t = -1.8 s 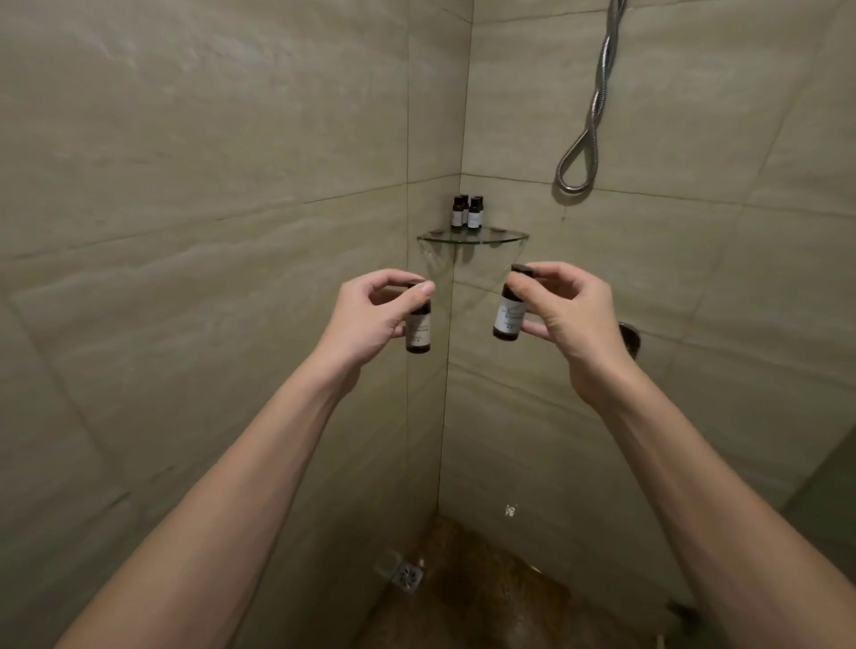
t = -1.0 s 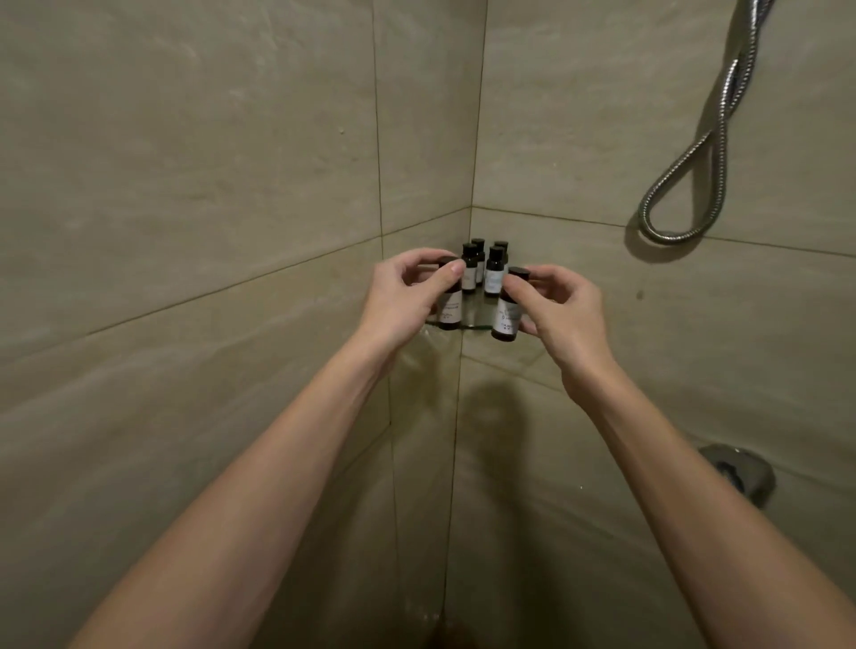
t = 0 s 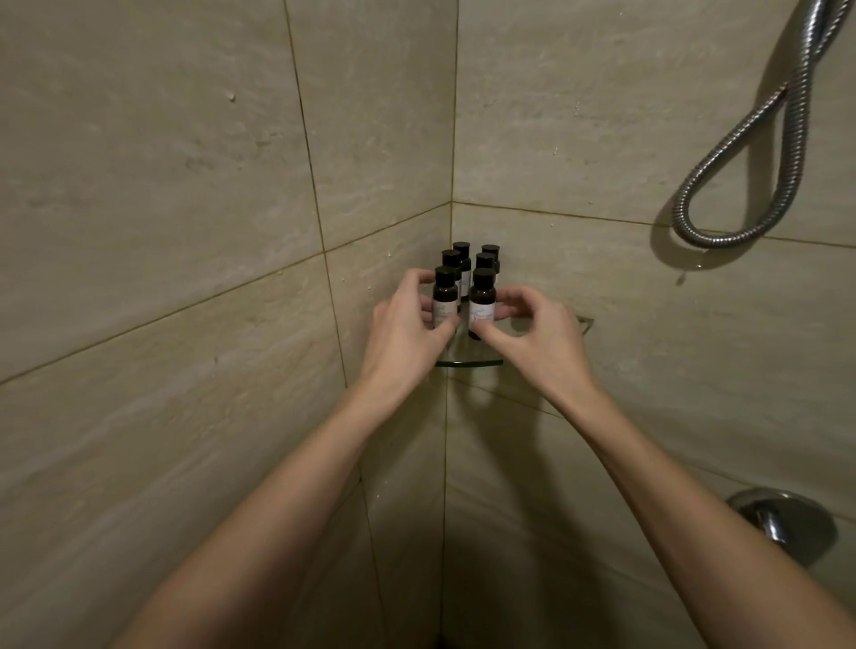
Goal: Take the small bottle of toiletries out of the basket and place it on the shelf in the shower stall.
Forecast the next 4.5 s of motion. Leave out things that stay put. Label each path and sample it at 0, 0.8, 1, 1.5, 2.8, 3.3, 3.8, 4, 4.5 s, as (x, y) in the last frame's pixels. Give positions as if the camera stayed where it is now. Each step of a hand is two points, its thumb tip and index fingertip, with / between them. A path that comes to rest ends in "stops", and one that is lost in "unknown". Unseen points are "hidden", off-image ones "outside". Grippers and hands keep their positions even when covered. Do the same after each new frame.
left hand: (457, 314)/(435, 270) (445, 307)/(422, 268) (447, 307)/(421, 271) (456, 471)/(453, 443) unknown
right hand: (472, 318)/(488, 296) (470, 309)/(488, 302) (469, 308)/(489, 302) (595, 425)/(590, 413) unknown

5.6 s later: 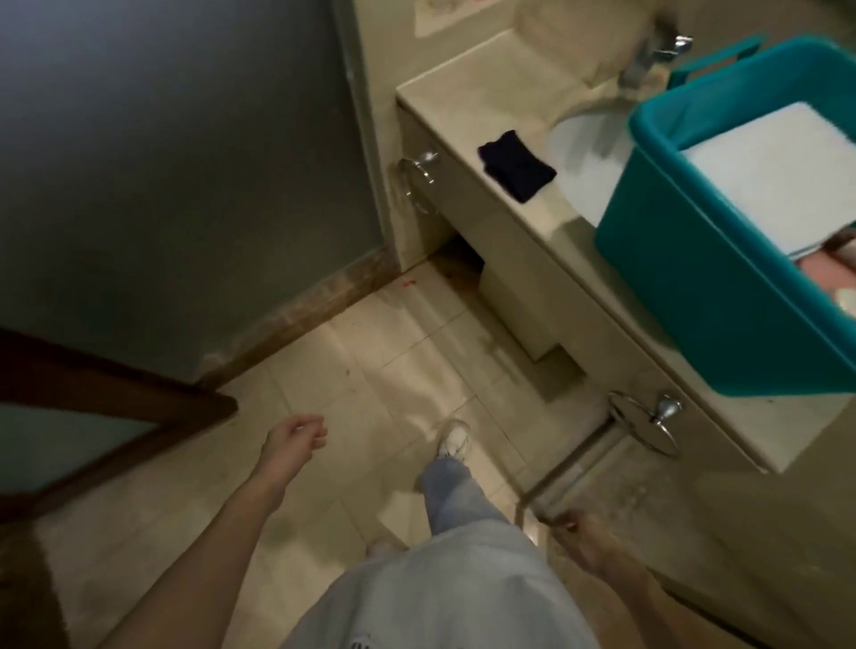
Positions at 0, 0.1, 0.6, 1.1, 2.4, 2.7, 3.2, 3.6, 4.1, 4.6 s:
left hand: (318, 422)/(327, 420) (344, 390)/(350, 391) (475, 261)/(487, 256) outside outside outside outside outside unknown
right hand: (538, 531)/(555, 538) (548, 495)/(552, 495) (623, 218)/(621, 199) (808, 172)/(829, 166) outside outside outside outside unknown

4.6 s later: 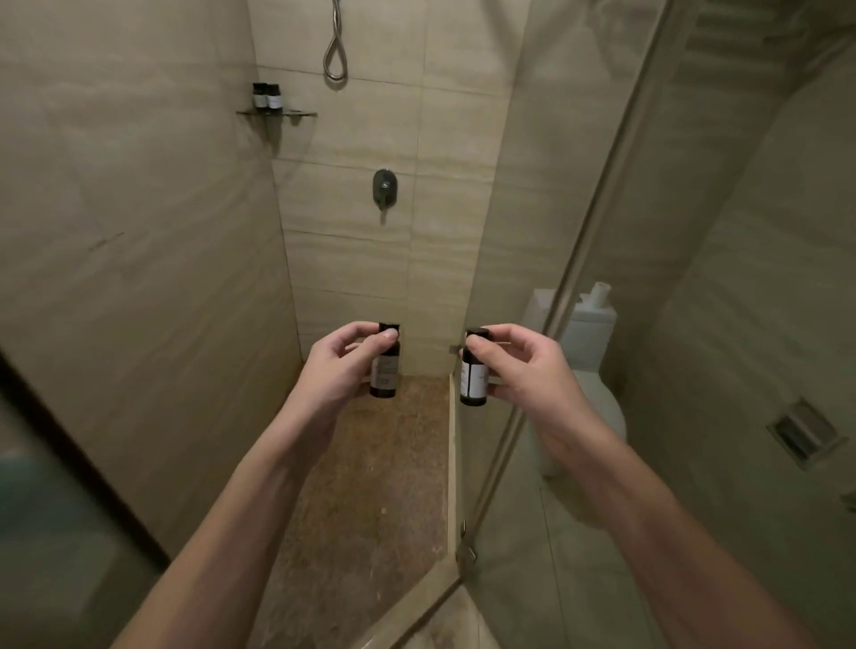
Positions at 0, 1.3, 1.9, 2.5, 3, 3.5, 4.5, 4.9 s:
small dark bottle with beige label: (385, 363) (242, 136) (245, 116) (255, 94) stops
small dark bottle with white label: (473, 368) (308, 132) (283, 118) (277, 96) (274, 98) stops
left hand: (394, 328)/(392, 339) (240, 119)/(238, 120) (245, 105)/(247, 105) (254, 83)/(253, 83) (259, 94)/(251, 86) (258, 100)/(249, 88) stops
right hand: (471, 338)/(470, 338) (304, 114)/(302, 117) (281, 106)/(281, 107) (272, 87)/(275, 83) (271, 95)/(275, 91) (269, 103)/(276, 105) stops

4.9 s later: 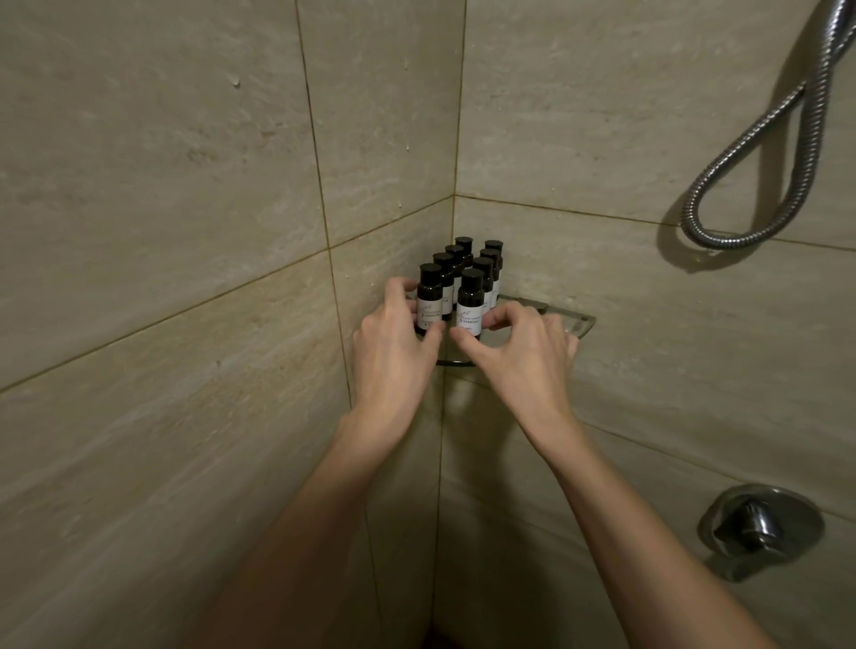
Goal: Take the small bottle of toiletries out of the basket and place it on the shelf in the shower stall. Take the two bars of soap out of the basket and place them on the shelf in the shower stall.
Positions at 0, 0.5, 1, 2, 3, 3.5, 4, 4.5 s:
left hand: (440, 315)/(412, 280) (416, 358)/(400, 324) (445, 570)/(437, 547) outside unknown
right hand: (455, 321)/(483, 321) (519, 340)/(521, 334) (585, 557)/(584, 557) unknown

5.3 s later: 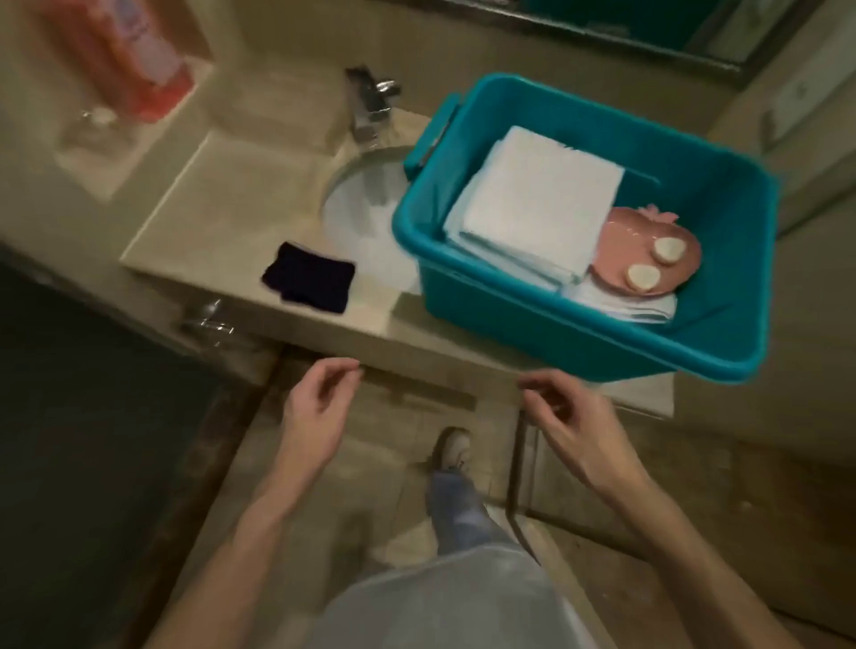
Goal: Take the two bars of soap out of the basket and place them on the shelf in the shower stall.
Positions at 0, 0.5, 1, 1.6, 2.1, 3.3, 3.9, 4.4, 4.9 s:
white heart-shaped soap: (669, 249) (669, 249) (669, 249) (671, 252) (662, 236) (473, 175) (442, 189) (713, 504) outside
white heart-shaped soap: (643, 277) (643, 277) (643, 277) (641, 275) (636, 279) (606, 191) (609, 323) outside outside
left hand: (354, 377)/(360, 368) (627, 196)/(637, 191) (681, 228)/(690, 224) (668, 251)/(683, 239) (664, 244)/(680, 216) (497, 169)/(476, 171) (451, 192)/(458, 187) (733, 535)/(734, 515) outside
right hand: (526, 396)/(517, 385) (686, 246)/(692, 227) (662, 273)/(664, 265) (641, 276)/(655, 266) (631, 288)/(656, 263) (600, 184)/(603, 174) (606, 311)/(625, 307) outside outside

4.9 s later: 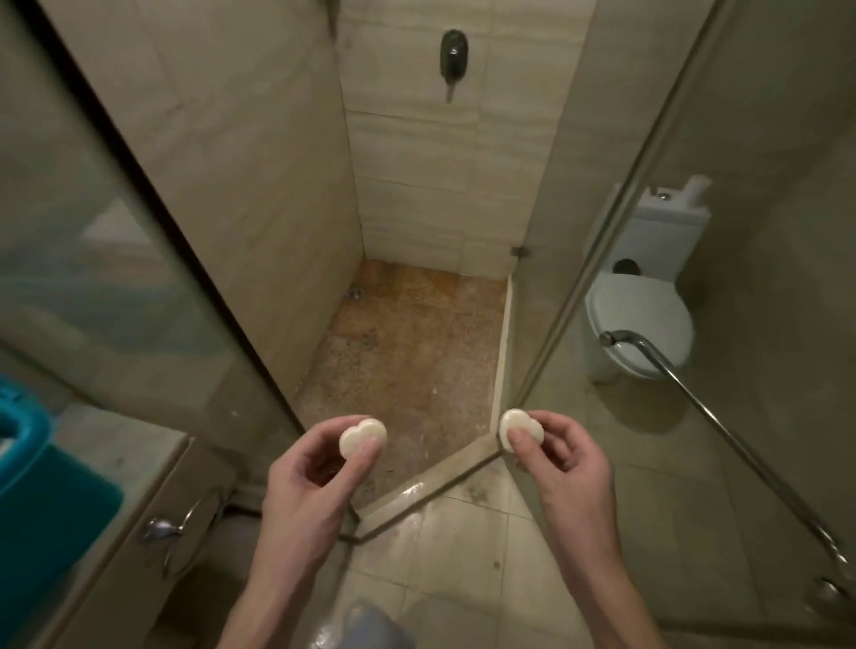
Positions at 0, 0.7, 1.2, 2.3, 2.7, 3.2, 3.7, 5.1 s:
white heart-shaped soap: (362, 439) (384, 129) outside outside outside outside outside outside
white heart-shaped soap: (520, 431) (477, 139) outside outside outside outside outside outside
left hand: (378, 449)/(379, 432) (394, 91)/(386, 94) outside outside outside outside outside (366, 130)/(368, 130)
right hand: (515, 433)/(524, 420) (468, 109)/(474, 102) outside outside outside outside outside (418, 122)/(416, 124)

